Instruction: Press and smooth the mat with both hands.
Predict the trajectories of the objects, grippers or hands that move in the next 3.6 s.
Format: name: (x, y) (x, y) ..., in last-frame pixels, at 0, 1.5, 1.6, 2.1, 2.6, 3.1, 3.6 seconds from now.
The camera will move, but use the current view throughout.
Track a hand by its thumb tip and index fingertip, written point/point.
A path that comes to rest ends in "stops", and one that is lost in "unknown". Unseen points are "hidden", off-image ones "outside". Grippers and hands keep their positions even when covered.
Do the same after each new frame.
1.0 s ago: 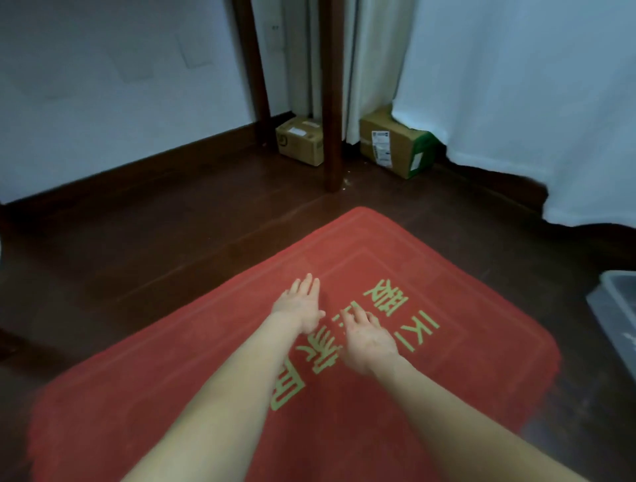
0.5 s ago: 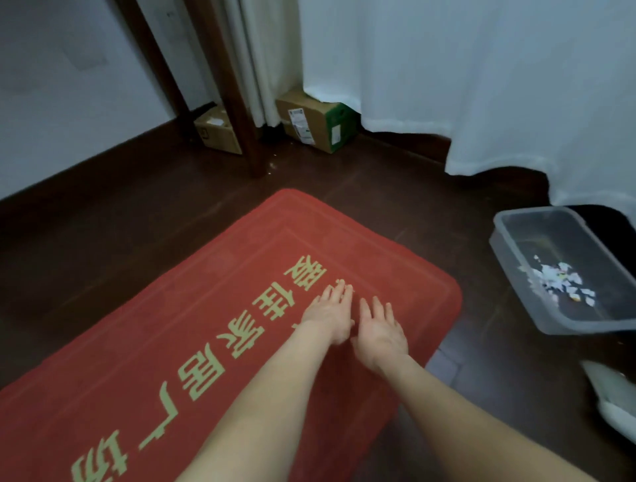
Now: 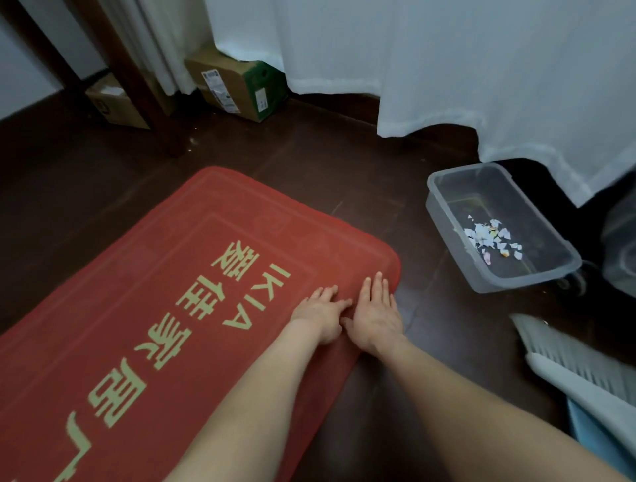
left hand: (339, 320)/(351, 294) (193, 268)/(190, 227) (173, 268)/(176, 228) (167, 221)/(165, 185) (178, 232)/(168, 190) (196, 256)/(196, 205) (196, 256)/(199, 202)
right hand: (342, 316)/(372, 276) (242, 258)/(238, 200) (242, 253)/(240, 194) (207, 216)/(217, 165) (187, 196)/(199, 166) (192, 186)/(204, 164) (190, 192)/(204, 168)

